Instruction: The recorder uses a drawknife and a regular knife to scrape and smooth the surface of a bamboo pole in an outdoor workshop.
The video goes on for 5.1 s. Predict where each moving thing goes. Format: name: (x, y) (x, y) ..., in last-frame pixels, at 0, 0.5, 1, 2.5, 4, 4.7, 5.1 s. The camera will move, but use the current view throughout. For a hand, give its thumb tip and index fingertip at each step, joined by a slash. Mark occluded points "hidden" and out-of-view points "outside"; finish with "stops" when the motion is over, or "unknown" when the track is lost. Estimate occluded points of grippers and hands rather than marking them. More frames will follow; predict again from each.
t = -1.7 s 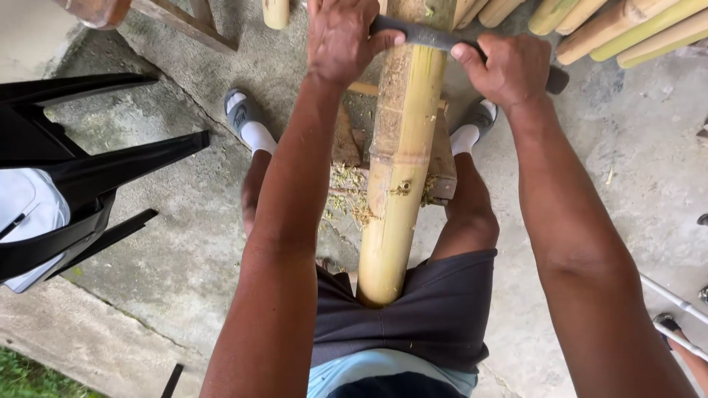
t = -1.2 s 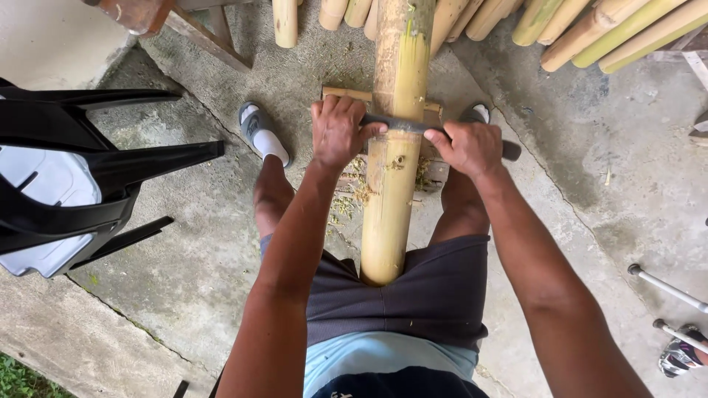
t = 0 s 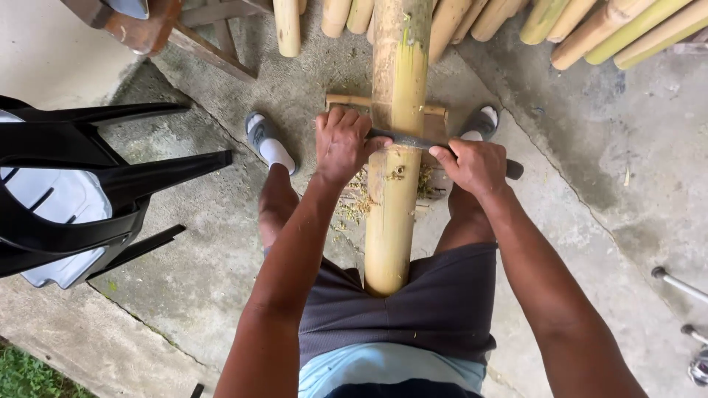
long knife with dark handle: (416, 143) (418, 22) (403, 141) (422, 33) (422, 29) (406, 147) (419, 27)
left hand: (391, 138)/(364, 130) (377, 27)/(353, 21) (368, 143)/(344, 138) (392, 35)/(362, 21) (393, 35)/(370, 21) (380, 151)/(352, 146) unknown
right hand: (431, 149)/(457, 159) (428, 30)/(462, 42) (411, 148)/(442, 159) (436, 48)/(466, 62) (443, 41)/(476, 52) (422, 157)/(451, 168) (440, 43)/(465, 49)

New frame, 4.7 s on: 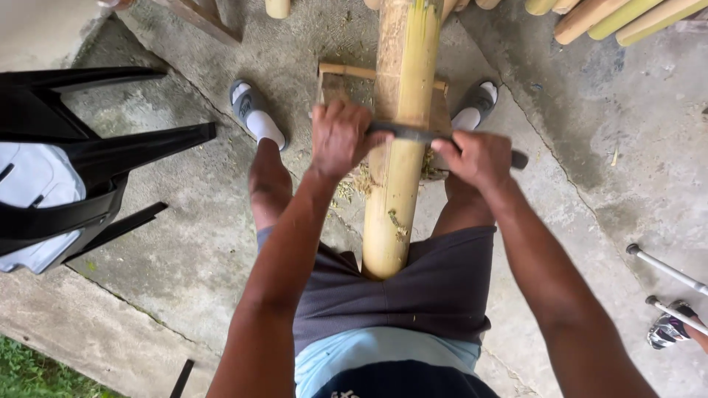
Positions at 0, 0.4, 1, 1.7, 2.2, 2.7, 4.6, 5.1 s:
long knife with dark handle: (418, 135) (436, 9) (425, 135) (422, 145) (411, 211) (436, 2) outside (413, 233)
right hand: (433, 145)/(460, 157) (458, 27)/(481, 34) (436, 142)/(466, 151) (434, 156)/(459, 169) (424, 217)/(447, 225) (457, 22)/(487, 29) (456, 4)/(484, 12) (424, 235)/(445, 243)

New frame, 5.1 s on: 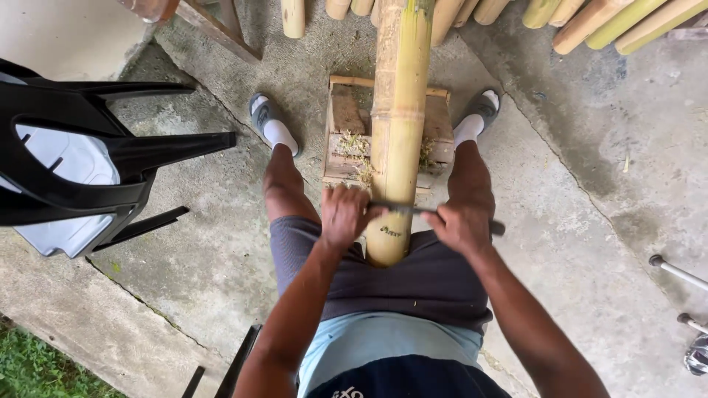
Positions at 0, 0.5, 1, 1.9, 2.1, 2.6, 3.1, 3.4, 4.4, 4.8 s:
long knife with dark handle: (412, 210) (411, 127) (418, 3) (398, 192) (403, 114) (397, 191) (405, 146) (422, 79) (429, 30) (411, 62)
left hand: (387, 208)/(367, 200) (384, 125)/(361, 120) (384, 9)/(362, 3) (368, 196)/(345, 193) (369, 120)/(350, 119) (369, 191)/(346, 187) (380, 143)/(358, 132) (391, 70)/(374, 23) (381, 84)/(360, 87) (359, 71)/(346, 61)
right hand: (422, 213)/(442, 222) (422, 131)/(448, 140) unknown

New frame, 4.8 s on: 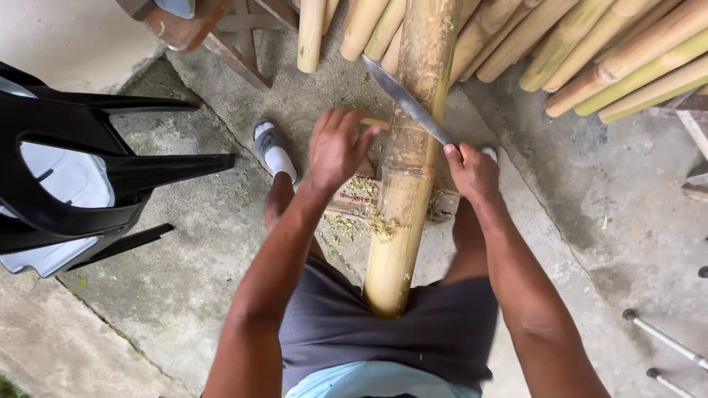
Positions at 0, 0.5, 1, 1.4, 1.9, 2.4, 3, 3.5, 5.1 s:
long knife with dark handle: (423, 117) (431, 53) (425, 112) (425, 160) (434, 65) (431, 82) (426, 162) (433, 62) (434, 103)
left hand: (377, 127)/(364, 116) (407, 43)/(378, 34) (403, 109)/(370, 104) (404, 154)/(374, 150) (416, 60)/(383, 50) (414, 80)/(383, 72) (408, 154)/(379, 148) (417, 57)/(389, 42) (418, 98)/(387, 89)
right hand: (449, 143)/(460, 154) (438, 62)/(457, 72) (437, 123)/(459, 136) (438, 164)/(461, 173) (446, 75)/(467, 84) (444, 93)/(465, 105) (438, 162)/(460, 171) (444, 75)/(464, 87) (447, 111)/(464, 128)

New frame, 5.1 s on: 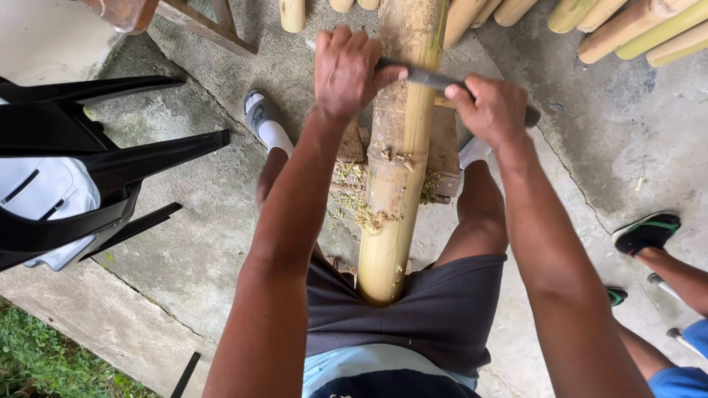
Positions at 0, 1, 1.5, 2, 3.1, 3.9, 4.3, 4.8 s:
long knife with dark handle: (429, 78) (436, 37) (429, 126) (426, 44) (423, 59) (430, 40) (423, 130) (420, 72)
left hand: (408, 76)/(371, 67) (417, 26)/(393, 16) (410, 114)/(384, 101) (403, 48)/(369, 43) (396, 60)/(362, 53) unknown
right hand: (446, 87)/(468, 105) (450, 51)/(473, 67) (446, 130)/(468, 144) (445, 61)/(474, 75) (447, 70)/(481, 84) (454, 58)/(486, 70) (437, 138)/(467, 150) (443, 81)/(476, 93)

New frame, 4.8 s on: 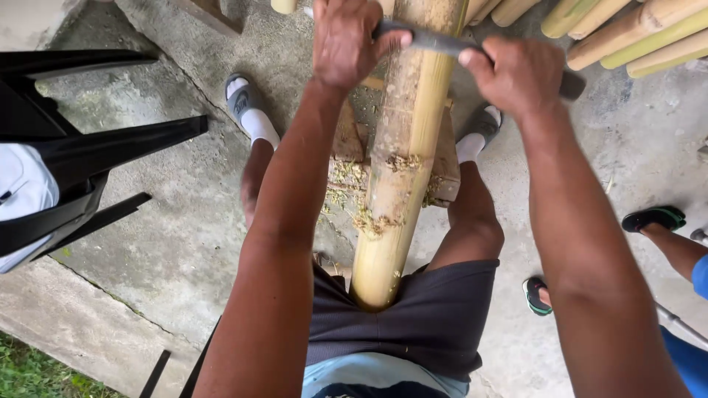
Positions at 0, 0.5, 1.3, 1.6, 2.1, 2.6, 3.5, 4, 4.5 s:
long knife with dark handle: (440, 43) (435, 70) outside (433, 57) (437, 54) (437, 74) (447, 45) (425, 131) (435, 47)
left hand: (413, 41)/(376, 26) (406, 73)/(368, 66) (398, 11)/(364, 6) (396, 61)/(362, 60) (398, 63)/(368, 61) (401, 76)/(368, 71) (418, 46)/(378, 35) (393, 125)/(361, 119) (397, 51)/(360, 46)
right hand: (464, 54)/(495, 70) (458, 85)/(489, 98) (468, 14)/(488, 9) (452, 66)/(486, 80) (457, 73)/(488, 86) (454, 83)/(487, 100) (465, 60)/(499, 75) (441, 131)/(468, 142) (450, 61)/(481, 79)

